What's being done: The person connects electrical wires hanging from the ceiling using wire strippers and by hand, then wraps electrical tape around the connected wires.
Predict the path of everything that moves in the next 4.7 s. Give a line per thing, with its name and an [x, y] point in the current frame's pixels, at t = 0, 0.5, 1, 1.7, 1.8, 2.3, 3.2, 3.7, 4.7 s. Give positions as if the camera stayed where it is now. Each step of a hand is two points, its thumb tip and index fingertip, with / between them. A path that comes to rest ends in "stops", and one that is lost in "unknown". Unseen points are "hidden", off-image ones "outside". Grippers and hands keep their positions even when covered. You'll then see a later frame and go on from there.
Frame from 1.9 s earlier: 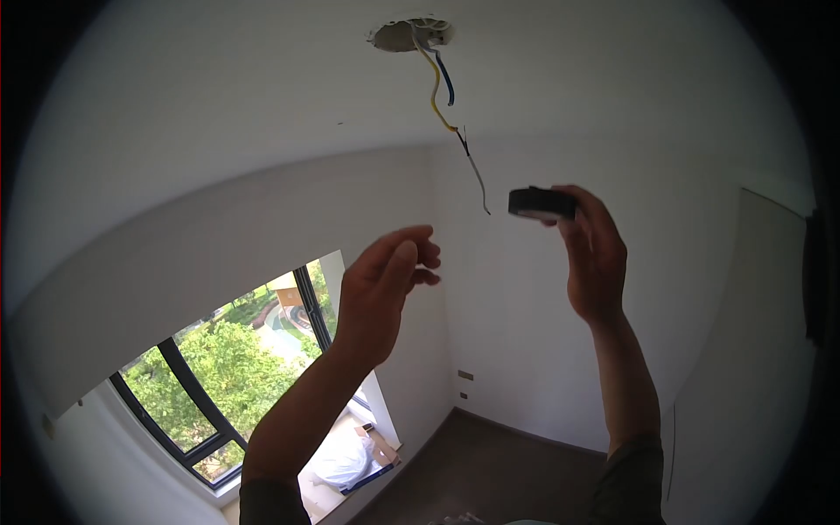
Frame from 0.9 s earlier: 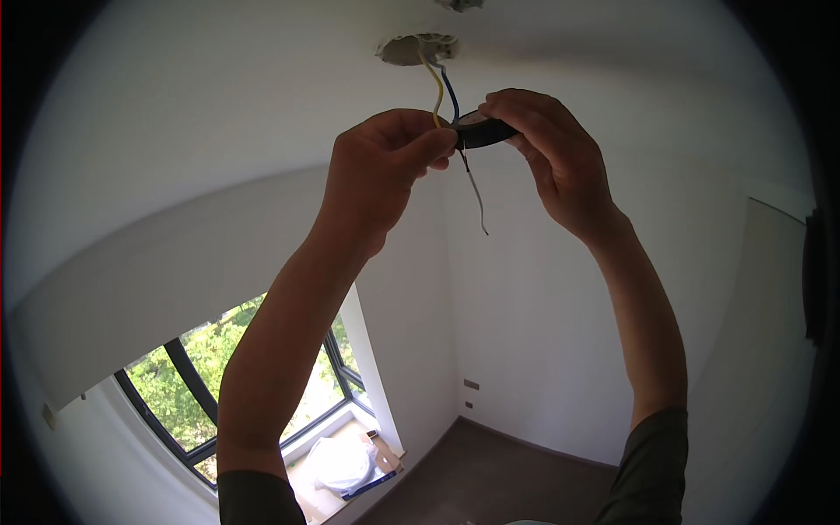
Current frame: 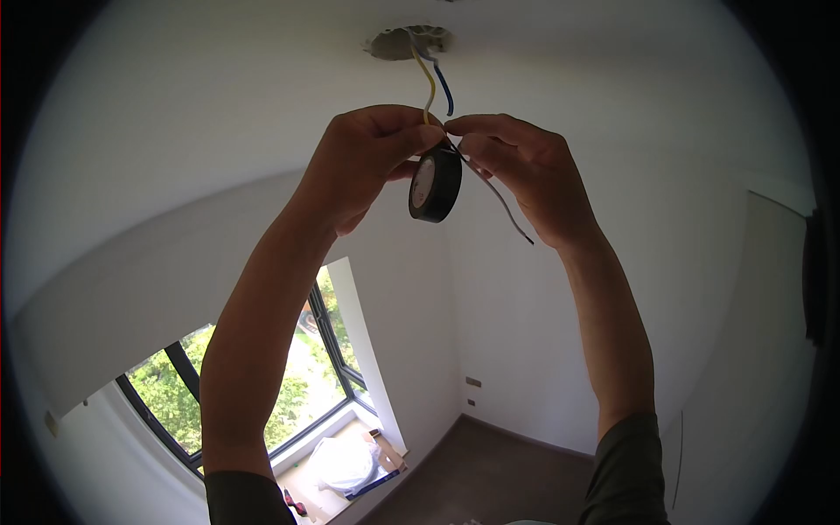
black electrical tape roll: [434, 185] [433, 184] [430, 173] [435, 150] [434, 163] [435, 185] [418, 179] [428, 178] [472, 119]
yellow wire with spliced white lead: [440, 136] [442, 136] [423, 132] [427, 133] [431, 130] [423, 125] [428, 131] [416, 119] [431, 117]
right hand: [467, 139]/[453, 132] [478, 155]/[453, 131] [452, 182]/[451, 145] [434, 158]/[419, 170] [429, 169]/[406, 186] [437, 195]/[429, 182] [442, 164]/[431, 138] [449, 180]/[433, 152] [466, 111]/[461, 86]

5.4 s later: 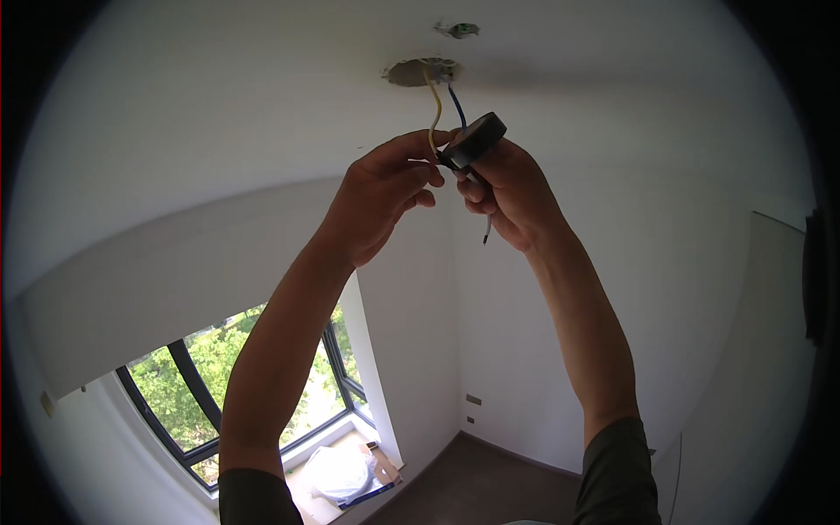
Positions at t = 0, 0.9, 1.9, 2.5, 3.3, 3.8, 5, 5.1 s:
black electrical tape roll: [474, 140] [459, 147] [429, 186] [448, 182] [462, 154] [426, 137] [445, 180] [459, 179]
left hand: [429, 169]/[445, 145] [447, 179]/[461, 129] [447, 197]/[433, 167] [449, 198]/[462, 171] [430, 167]/[446, 176] [433, 158]/[461, 162] [443, 177]/[459, 166] [451, 172]/[468, 165]
right hand: [462, 145]/[453, 145] [473, 173]/[455, 190] [456, 196]/[449, 175] [485, 186]/[473, 161] [487, 150]/[473, 148] [471, 135]/[441, 134] [422, 224]/[440, 172] [436, 211]/[457, 168]

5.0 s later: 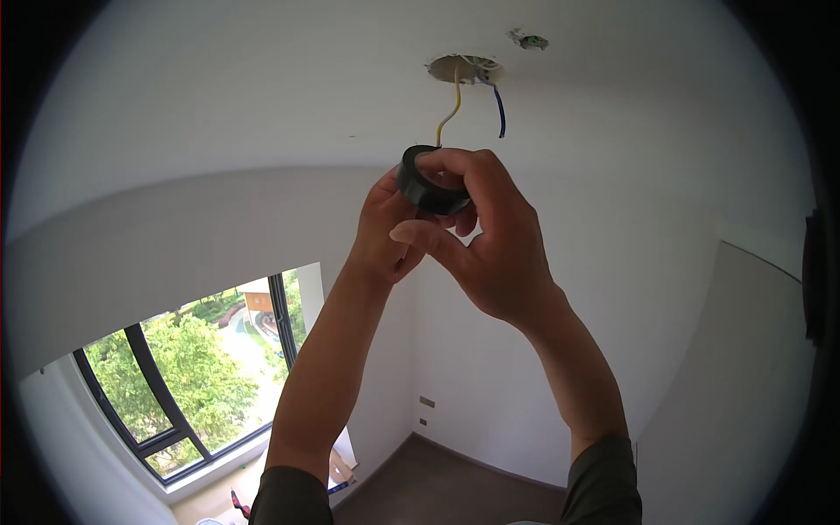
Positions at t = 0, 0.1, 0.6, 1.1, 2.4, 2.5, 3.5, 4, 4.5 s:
black electrical tape roll: [433, 181] [451, 182] [469, 154] [384, 157] [453, 180] [443, 192] [463, 202] [487, 168] [434, 201]
yellow wire with spliced white lead: [438, 142] [445, 143] [440, 151] [422, 138] [467, 148] [463, 151] [453, 146] [456, 159] [450, 155]
left hand: [428, 177]/[447, 167] [438, 172]/[459, 166] [443, 166]/[445, 166] [416, 155]/[431, 164] [466, 145]/[462, 147] [462, 149]/[460, 148] [459, 150]/[459, 154] [453, 151]/[456, 158] [445, 141]/[450, 157]
right hand: [401, 230]/[429, 170] [419, 217]/[448, 169] [504, 151]/[487, 149] [435, 127]/[408, 124] [466, 175]/[445, 173] [449, 191]/[428, 196] [467, 211]/[479, 188] [488, 165]/[477, 158] [477, 186]/[464, 172]

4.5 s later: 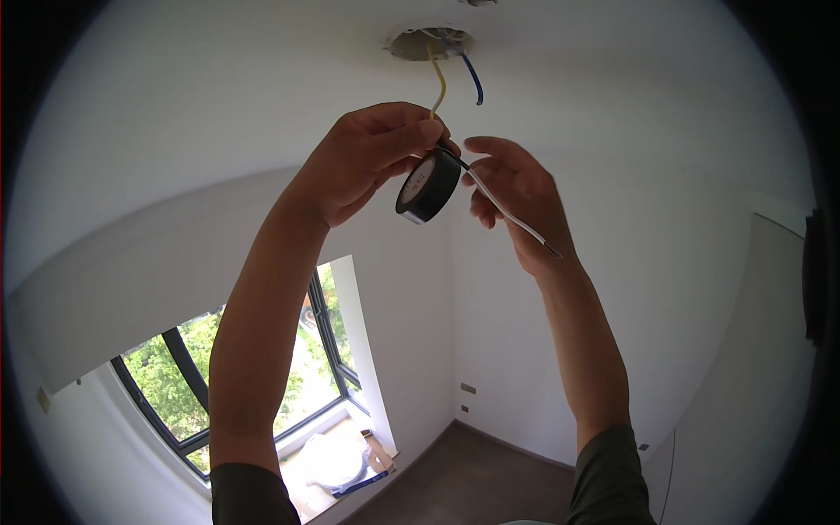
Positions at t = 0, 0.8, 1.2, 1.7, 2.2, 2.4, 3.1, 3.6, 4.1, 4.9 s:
black electrical tape roll: [428, 185] [440, 179] [444, 179] [473, 173] [472, 171] [449, 163] [445, 168] [464, 202] [490, 181] [450, 152]
yellow wire with spliced white lead: [440, 136] [432, 123] [433, 127] [427, 135] [434, 142] [428, 142] [425, 150] [449, 157] [414, 150] [414, 145]
left hand: [431, 123]/[440, 138] [432, 120]/[442, 132] [435, 127]/[448, 131] [421, 125]/[439, 144] [436, 143]/[442, 154] [433, 145]/[434, 152] [428, 144]/[430, 166] [446, 146]/[452, 163] [413, 135]/[416, 145] [407, 135]/[411, 138]
right hand: [476, 165]/[463, 152] [472, 177]/[477, 157] [482, 195]/[498, 150] [508, 207]/[493, 177] [465, 140]/[466, 187] [448, 145]/[457, 184] [444, 161]/[449, 199] [488, 174]/[466, 203] [448, 194]/[457, 181] [427, 155]/[418, 160]

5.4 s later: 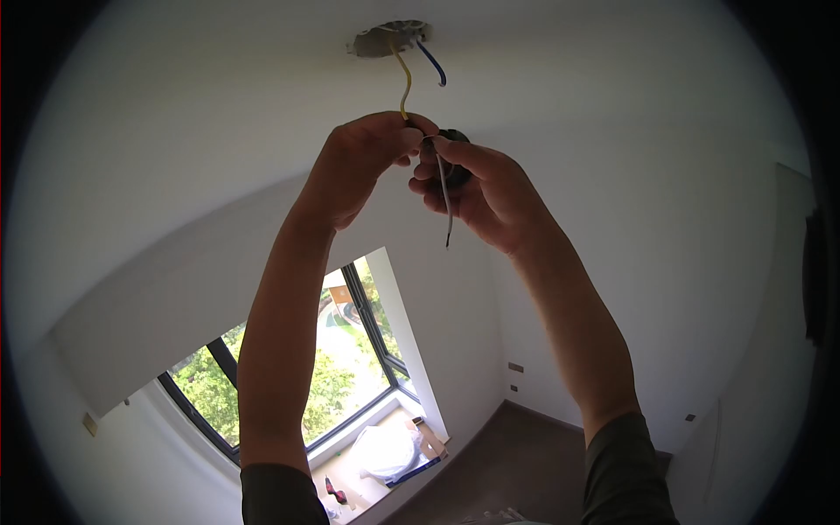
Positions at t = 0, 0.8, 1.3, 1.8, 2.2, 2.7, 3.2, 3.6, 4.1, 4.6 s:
black electrical tape roll: [450, 155] [570, 418] outside [596, 523] [587, 522] [581, 522] [579, 523] [578, 522] [579, 523] outside
left hand: [413, 132]/[430, 129] [359, 374]/[380, 386] [389, 448]/[395, 452] [352, 431]/[345, 443] [331, 408]/[335, 421] [334, 415]/[336, 429] [347, 422]/[342, 428] [361, 424]/[347, 425] [367, 411]/[372, 418] [412, 445]/[410, 441]
right hand: [445, 140]/[425, 153] [573, 421]/[569, 425] outside [591, 520]/[592, 524] [583, 520]/[584, 523] stops

